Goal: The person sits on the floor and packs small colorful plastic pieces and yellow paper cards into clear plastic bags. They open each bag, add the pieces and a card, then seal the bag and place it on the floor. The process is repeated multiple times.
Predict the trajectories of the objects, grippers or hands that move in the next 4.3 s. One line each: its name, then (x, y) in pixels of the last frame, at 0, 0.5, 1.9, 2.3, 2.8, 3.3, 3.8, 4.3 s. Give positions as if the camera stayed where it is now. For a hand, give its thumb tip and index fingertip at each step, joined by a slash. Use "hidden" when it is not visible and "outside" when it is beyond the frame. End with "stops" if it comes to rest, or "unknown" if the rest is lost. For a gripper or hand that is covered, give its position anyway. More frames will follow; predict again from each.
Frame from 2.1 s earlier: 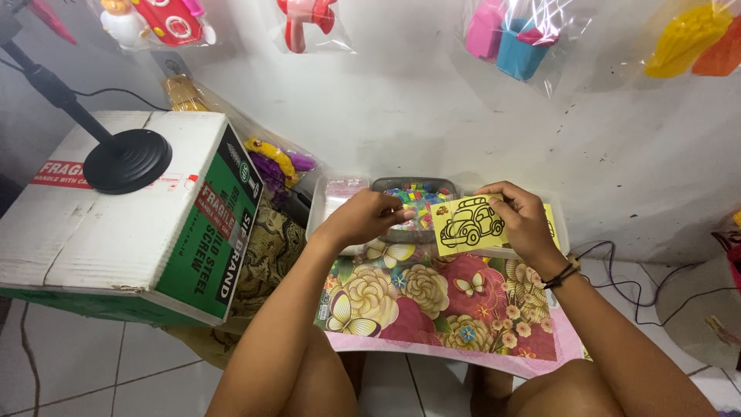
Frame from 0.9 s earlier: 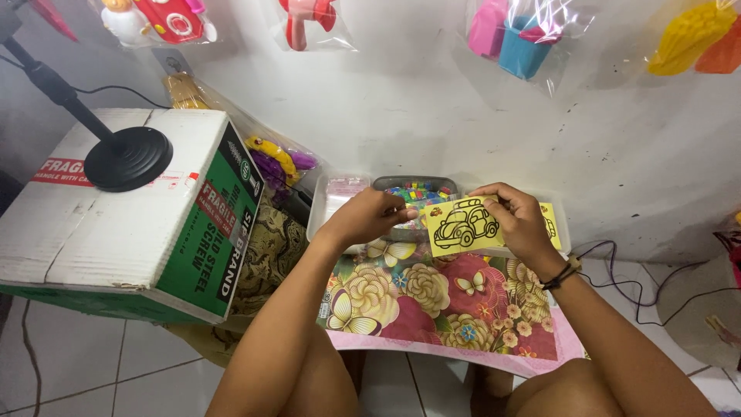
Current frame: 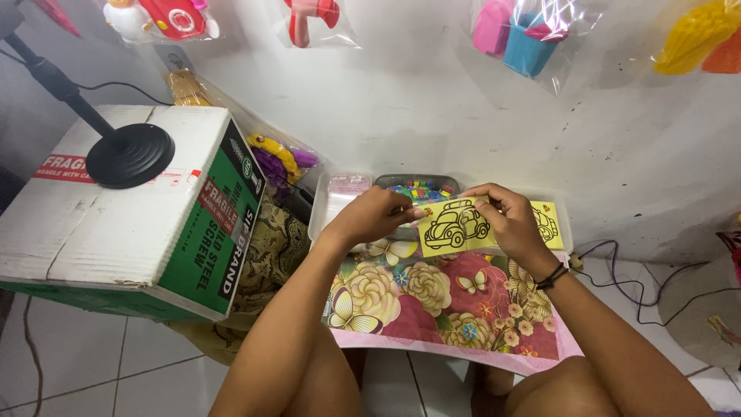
yellow card with car drawing: (455, 226) (449, 228) (430, 235) (423, 235) (417, 235) (412, 238) (405, 238) (398, 240)
right hand: (479, 205)/(462, 197) (472, 207)/(456, 198) (459, 216)/(451, 197) (447, 220)/(451, 189) (448, 218)/(452, 186) (445, 221)/(450, 188) (453, 209)/(450, 187) (468, 193)/(444, 191)

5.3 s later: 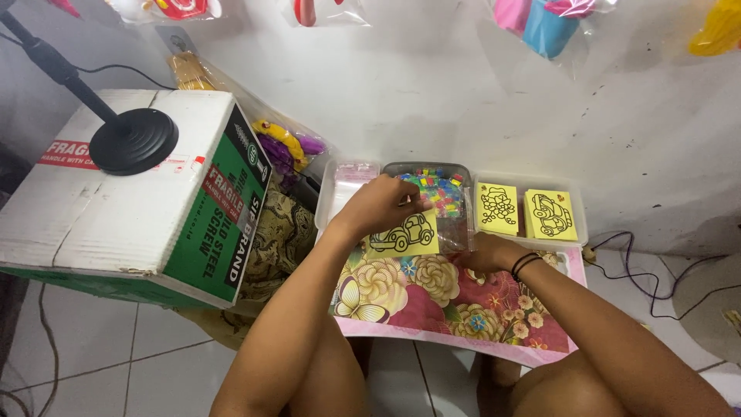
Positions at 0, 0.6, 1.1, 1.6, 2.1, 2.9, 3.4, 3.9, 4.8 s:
right hand: (458, 264)/(464, 265) (462, 257)/(475, 261) (468, 251)/(475, 248) (469, 246)/(476, 247) (475, 239)/(470, 233) (444, 251)/(455, 228) (434, 269)/(434, 268) (435, 273)/(438, 265) (431, 280)/(435, 277)

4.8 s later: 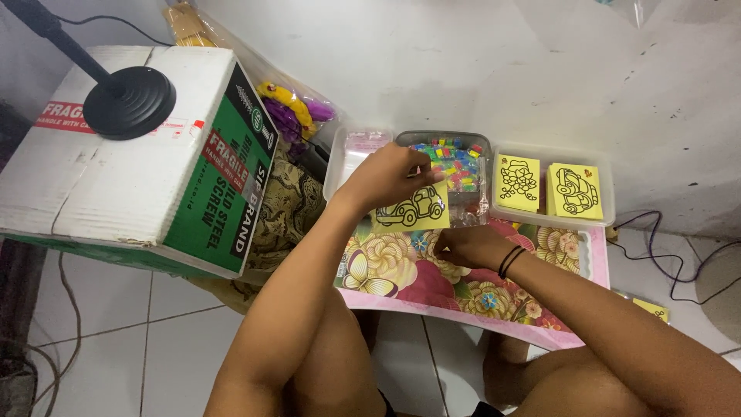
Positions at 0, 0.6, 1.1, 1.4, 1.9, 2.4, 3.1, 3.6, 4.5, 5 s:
yellow card with car drawing: (411, 207) (411, 208) (412, 208) (412, 208) (412, 208) (411, 209) (410, 207) (413, 206) (426, 214) (426, 213)
clear plastic bag: (428, 203) (428, 204) (429, 204) (429, 204) (429, 203) (429, 204) (428, 202) (430, 200) (444, 207) (447, 206)
right hand: (439, 258)/(444, 255) (441, 259)/(442, 256) (442, 261)/(445, 266) (453, 272)/(458, 268) (456, 260)/(460, 258) (458, 261)/(470, 265) (485, 213)/(478, 200) (525, 173)/(522, 165) (501, 188)/(493, 178) (485, 205)/(472, 196)

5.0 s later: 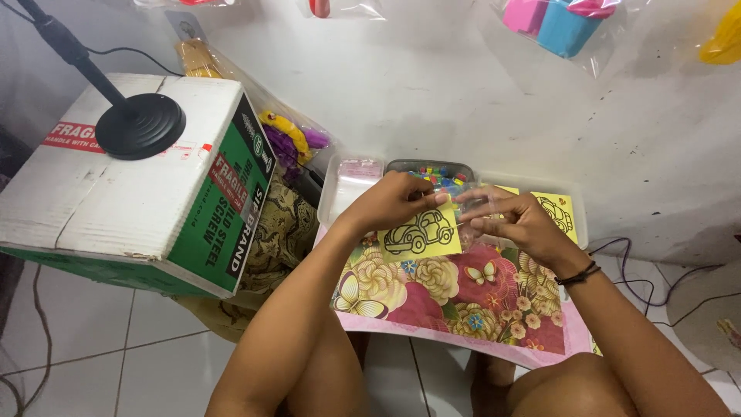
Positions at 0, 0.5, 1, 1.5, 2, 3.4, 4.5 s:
yellow card with car drawing: (420, 232) (432, 236) (433, 233) (433, 230) (432, 231) (430, 226) (412, 183)
clear plastic bag: (439, 226) (449, 229) (453, 228) (451, 225) (451, 226) (446, 220) (424, 169)
left hand: (441, 198)/(425, 213) (451, 200)/(441, 215) (441, 242)/(449, 209) (441, 238)/(446, 206) (441, 239)/(446, 207) (436, 229)/(441, 200) (422, 187)/(414, 152)

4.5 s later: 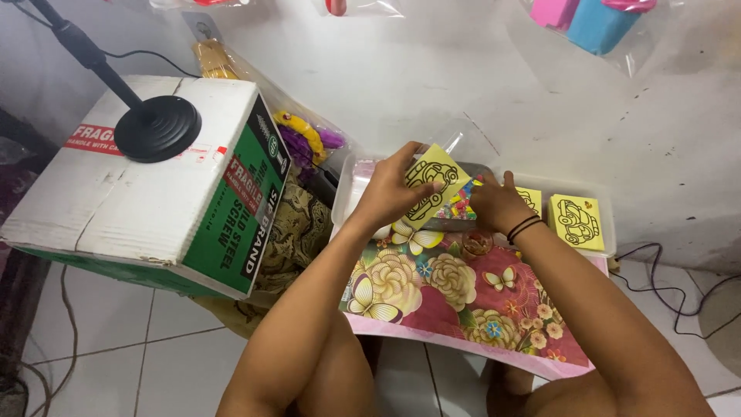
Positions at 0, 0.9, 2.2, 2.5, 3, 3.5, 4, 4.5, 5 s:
yellow card with car drawing: (431, 185) (430, 189) (442, 228) (439, 233) (444, 239) (445, 240) (456, 246) (456, 240) (461, 239)
clear plastic bag: (443, 171) (442, 176) (460, 220) (458, 226) (463, 233) (466, 234) (477, 241) (480, 237) (484, 238)
bunch of small colorful plastic pieces: hidden hidden (512, 201) (508, 207) (477, 218) (465, 221) stops
left hand: (441, 190)/(432, 153) (437, 197)/(431, 164) (447, 241)/(452, 205) (446, 247)/(451, 209) (454, 238)/(457, 206) (459, 231)/(459, 218) (468, 239)/(472, 208) (452, 229)/(451, 220) (457, 230)/(460, 222)
right hand: (489, 215)/(483, 212) (479, 200)/(478, 203) (536, 198)/(528, 186) (531, 204)/(524, 195) (507, 218)/(503, 206) (496, 219)/(508, 207) (482, 229)/(490, 218) (488, 215)/(490, 215) (483, 221)/(489, 222)

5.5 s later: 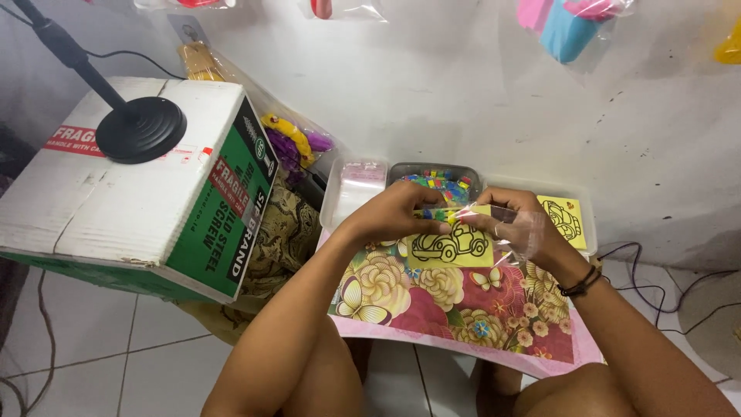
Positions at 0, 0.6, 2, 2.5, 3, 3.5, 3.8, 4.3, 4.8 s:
yellow card with car drawing: (450, 240) (453, 241) (463, 224) (461, 188) (470, 186) (471, 186) (470, 195) (469, 199) (459, 200)
clear plastic bag: (472, 237) (473, 238) (476, 208) (462, 167) (469, 167) (472, 166) (473, 176) (474, 181) (467, 183)
bunch of small colorful plastic pieces: (442, 215) (442, 216) (436, 205) (433, 203) (438, 203) (440, 201) (439, 206) (440, 209) (434, 207)
left hand: (443, 233)/(443, 222) (445, 235)/(447, 223) (454, 225)/(447, 200) (451, 201)/(445, 179) (431, 218)/(443, 182) (431, 215)/(445, 182) (429, 218)/(445, 190) (432, 222)/(445, 188) (453, 223)/(444, 188)
right hand: (465, 222)/(473, 225) (463, 221)/(472, 223) (536, 168)/(503, 173) (475, 204)/(482, 213) (496, 193)/(488, 199) (502, 199)/(494, 196) (499, 197)/(493, 183) (494, 198)/(495, 188) (485, 204)/(488, 193)

